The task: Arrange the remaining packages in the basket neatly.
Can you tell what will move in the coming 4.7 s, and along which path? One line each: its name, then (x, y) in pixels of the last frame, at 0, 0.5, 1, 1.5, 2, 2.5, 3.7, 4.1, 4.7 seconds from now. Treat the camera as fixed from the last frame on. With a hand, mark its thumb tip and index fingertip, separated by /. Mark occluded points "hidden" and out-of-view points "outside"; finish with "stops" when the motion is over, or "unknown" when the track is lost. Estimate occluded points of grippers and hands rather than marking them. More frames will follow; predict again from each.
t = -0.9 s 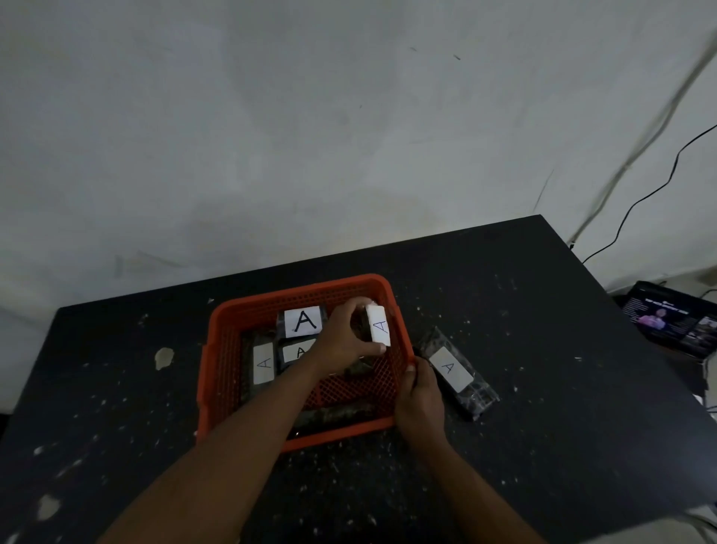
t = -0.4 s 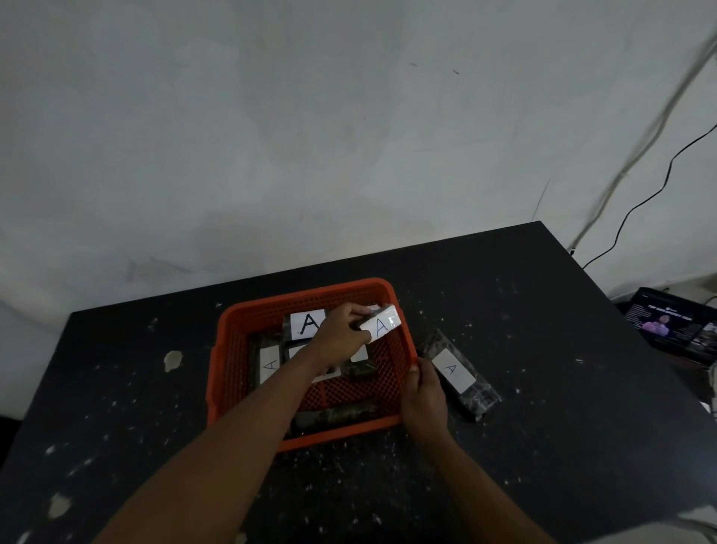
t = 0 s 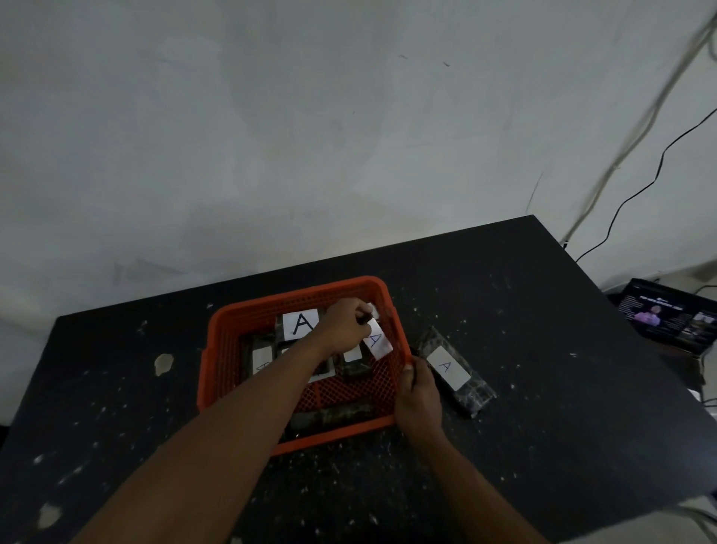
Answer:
small white package labeled A: (376, 339) (381, 347) (382, 355) (371, 345) stops
small dark green package with white label: (354, 358) hidden hidden hidden (348, 345) (332, 322) (339, 319) stops
left hand: (367, 329)/(371, 309) (388, 342)/(383, 315) (383, 359)/(380, 337) (376, 366)/(362, 311) (361, 370)/(345, 320) (355, 344)/(321, 299) (350, 336)/(332, 296) (294, 399)/(294, 396) (289, 448)/(270, 452)
right hand: (405, 361)/(394, 366) (406, 362)/(395, 361) (405, 362)/(396, 357) (403, 361)/(392, 363) (393, 349)/(390, 353) (393, 349)/(391, 355) (390, 351)/(397, 341) (331, 405)/(322, 380) (340, 412)/(345, 407)

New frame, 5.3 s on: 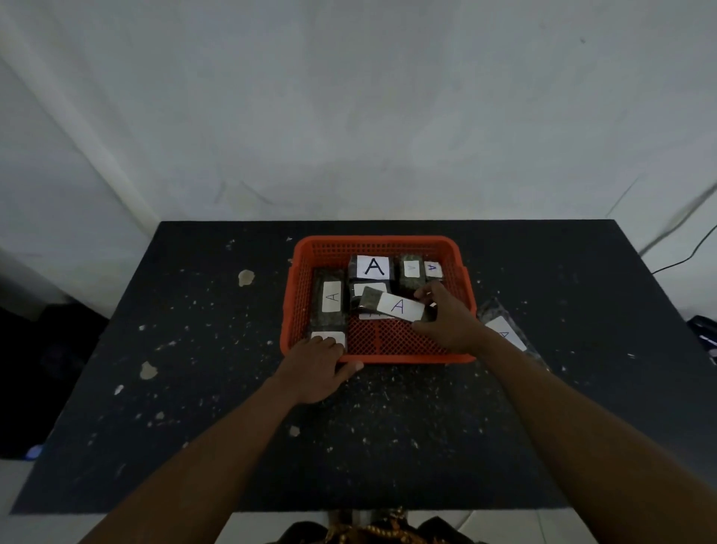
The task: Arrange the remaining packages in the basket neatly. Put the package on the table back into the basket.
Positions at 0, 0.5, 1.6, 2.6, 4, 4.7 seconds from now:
long thin dark package labeled A: (397, 305) (402, 330) (383, 346) (389, 349) stops
large plastic-wrapped dark package labeled A: (507, 333) (507, 333) (507, 333) (511, 338) (397, 321) (386, 321)
left hand: (361, 361)/(338, 365) (360, 361)/(338, 366) (361, 360)/(336, 365) (387, 360)/(377, 354) (378, 360)/(362, 362) (378, 360)/(358, 364)
right hand: (413, 325)/(415, 297) (421, 343)/(414, 316) (400, 351)/(390, 330) (496, 367)/(525, 343) (422, 339)/(410, 307) (411, 341)/(402, 308)

